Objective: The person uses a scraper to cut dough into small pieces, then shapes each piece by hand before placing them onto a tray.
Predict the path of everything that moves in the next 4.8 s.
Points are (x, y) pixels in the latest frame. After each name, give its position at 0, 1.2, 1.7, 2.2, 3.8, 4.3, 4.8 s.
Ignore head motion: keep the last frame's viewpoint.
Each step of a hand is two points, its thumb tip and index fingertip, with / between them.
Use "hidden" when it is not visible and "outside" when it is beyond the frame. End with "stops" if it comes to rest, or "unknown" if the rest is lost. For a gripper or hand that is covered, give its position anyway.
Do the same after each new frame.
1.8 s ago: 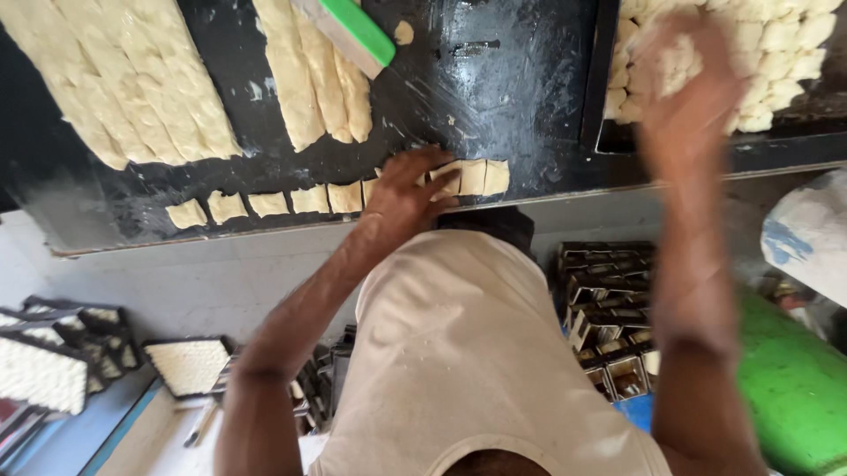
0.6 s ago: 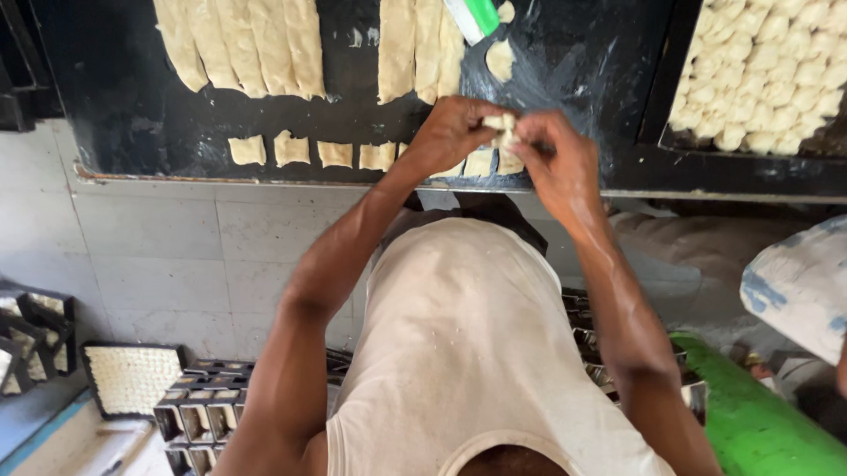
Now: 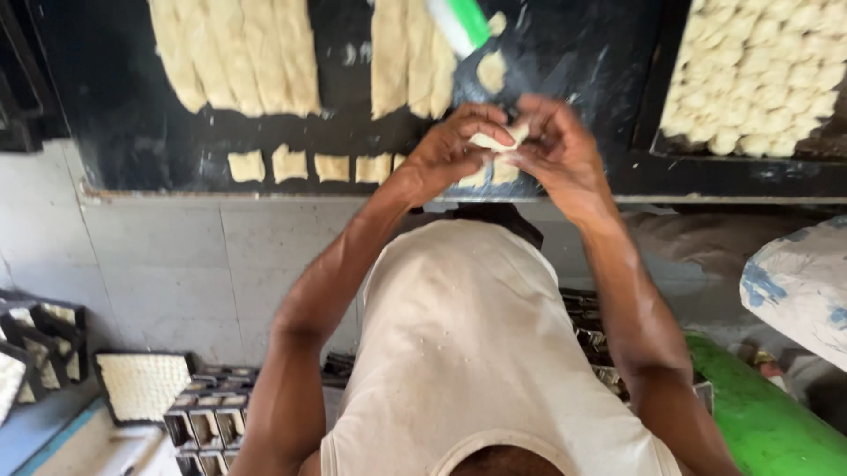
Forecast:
small dough piece: (400, 164) (400, 164) (400, 164) (400, 164) (400, 164) (392, 142) (443, 182)
small dough piece: (453, 190) (453, 190) (448, 139) (446, 153) hidden hidden hidden
left hand: (498, 160)/(514, 134) (458, 109)/(467, 96) (444, 139)/(447, 119) (428, 159)/(441, 134) (467, 180)/(482, 162) (397, 153)/(395, 129) (446, 191)/(459, 170)

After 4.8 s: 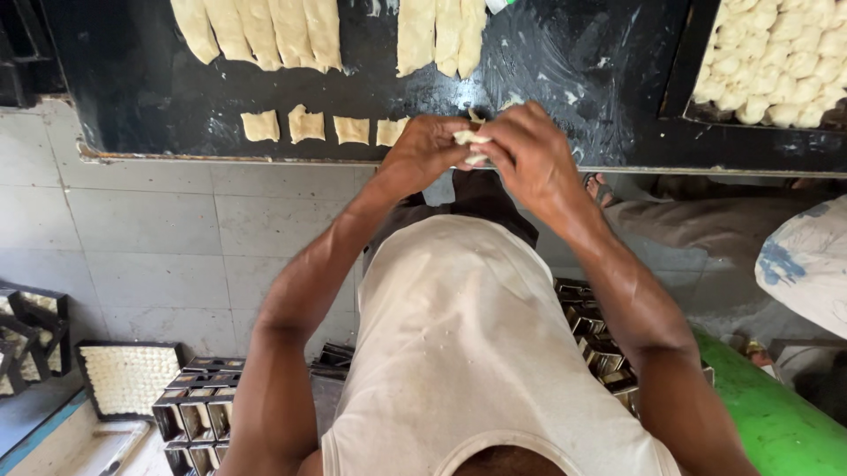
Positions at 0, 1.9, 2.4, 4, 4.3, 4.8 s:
small dough piece: (427, 149) (427, 149) (398, 50) hidden hidden hidden
small dough piece: (455, 150) (455, 150) (455, 150) (477, 110) (525, 114) hidden
left hand: (478, 151)/(492, 129) (415, 144)/(421, 120) (388, 69)/(384, 42) (484, 105)/(488, 81) (560, 86)/(576, 69) outside

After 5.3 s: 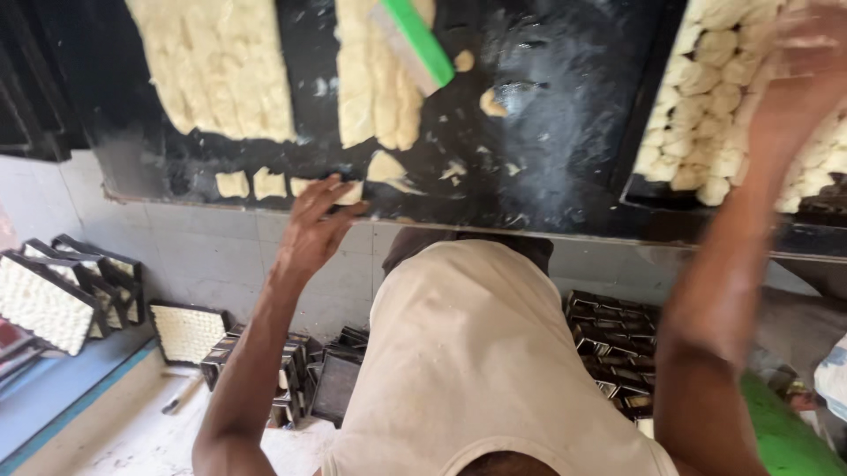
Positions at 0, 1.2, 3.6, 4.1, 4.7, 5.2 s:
small dough piece: (303, 188) (303, 188) (303, 188) (261, 191) (342, 218) (370, 219)
small dough piece: (348, 193) (377, 189) hidden hidden hidden hidden
left hand: (348, 209)/(356, 195) (377, 197)/(382, 173) (272, 221)/(256, 197) (234, 216)/(230, 189) (314, 237)/(321, 220) (346, 234)/(366, 216)

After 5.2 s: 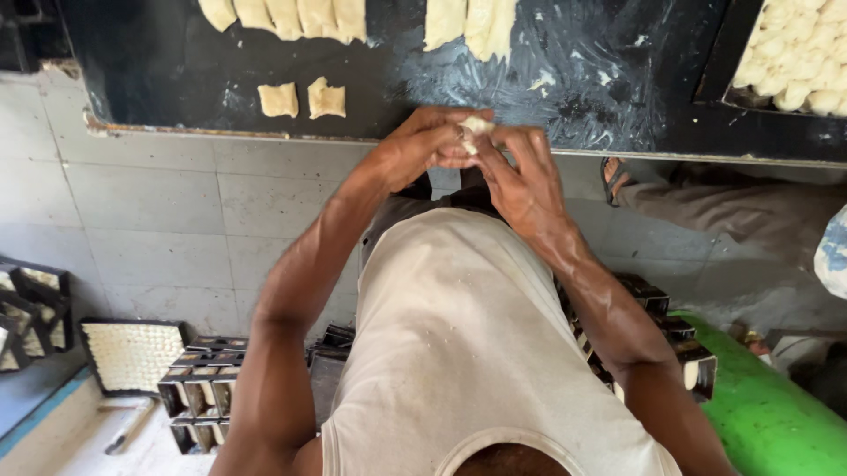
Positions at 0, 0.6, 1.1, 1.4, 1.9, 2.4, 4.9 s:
small dough piece: (326, 99) (326, 99) (326, 99) (326, 99) (259, 56) (424, 120) hidden
small dough piece: (474, 132) (660, 76) hidden hidden hidden hidden hidden
left hand: (471, 135)/(487, 118) (647, 65)/(656, 67) outside (302, 18)/outside (260, 66)/(250, 42) (422, 125)/(419, 106) (263, 25)/outside
right hand: (483, 159)/(484, 141) (641, 109)/(654, 85) unknown

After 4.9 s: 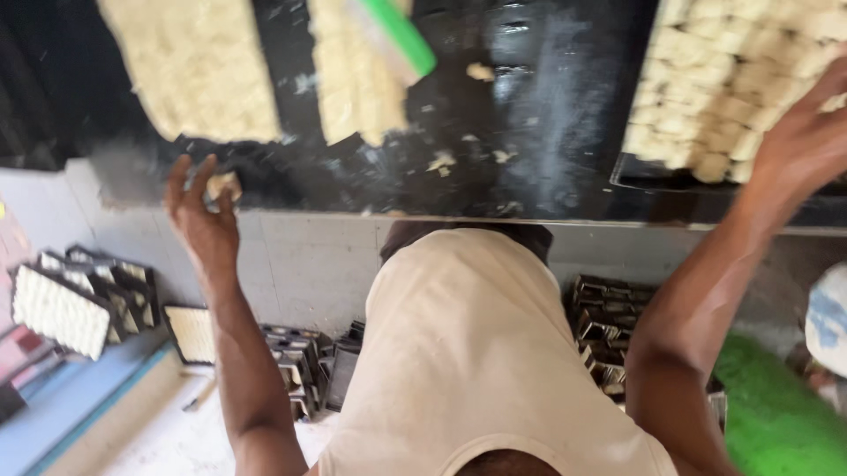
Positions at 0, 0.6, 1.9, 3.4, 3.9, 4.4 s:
small dough piece: (222, 188) (245, 203) (397, 198) hidden hidden hidden
long dough strip: (251, 70) (251, 70) (251, 70) (251, 70) (251, 70) (300, 62)
left hand: (229, 188)/(216, 158) (227, 232)/(216, 198) (380, 218)/(383, 194) (223, 157)/(232, 136) (116, 248)/(115, 232) (245, 181)/(156, 118)
right hand: (765, 38)/(745, 53) (369, 172)/(355, 160) (391, 224)/(382, 218) outside unknown

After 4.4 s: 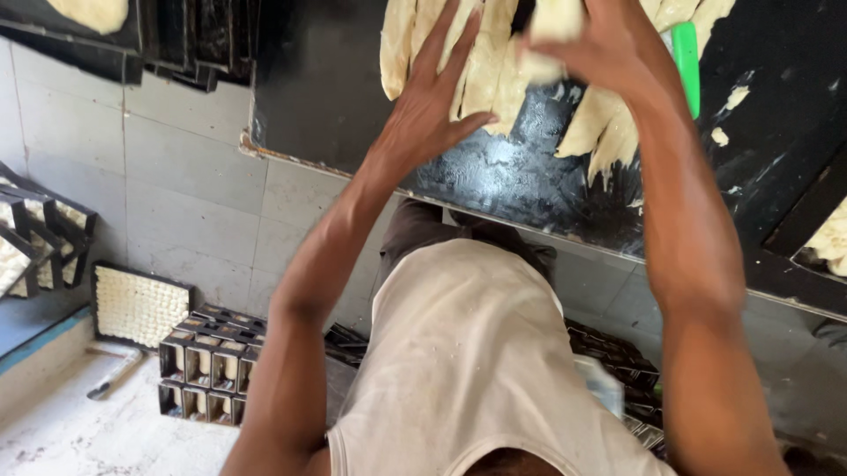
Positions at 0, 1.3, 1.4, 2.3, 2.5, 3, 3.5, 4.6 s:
green-handled dough scraper: (682, 69) (682, 69) (682, 69) (682, 69) (691, 43) (397, 97) (530, 120) (731, 152)
long dough strip: (553, 29) (521, 169) (518, 178) (517, 169) (511, 191) (511, 191) (511, 191) hidden
small dough piece: hidden hidden hidden hidden hidden hidden (365, 116) (507, 144)
left hand: (493, 120)/(475, 20) (419, 147)/(411, 137) (415, 147)/(408, 134) (375, 147)/(379, 126) (351, 130)/(333, 90) (346, 165)/(336, 126) (360, 117)/(363, 88) (516, 160)/(516, 132)
right hand: (537, 71)/outside (533, 231)/(608, 183) (512, 220)/(582, 167) (591, 74)/(607, 49) (670, 40)/(702, 26) (396, 112)/(398, 71) (506, 127)/(527, 102) (705, 152)/(748, 132)

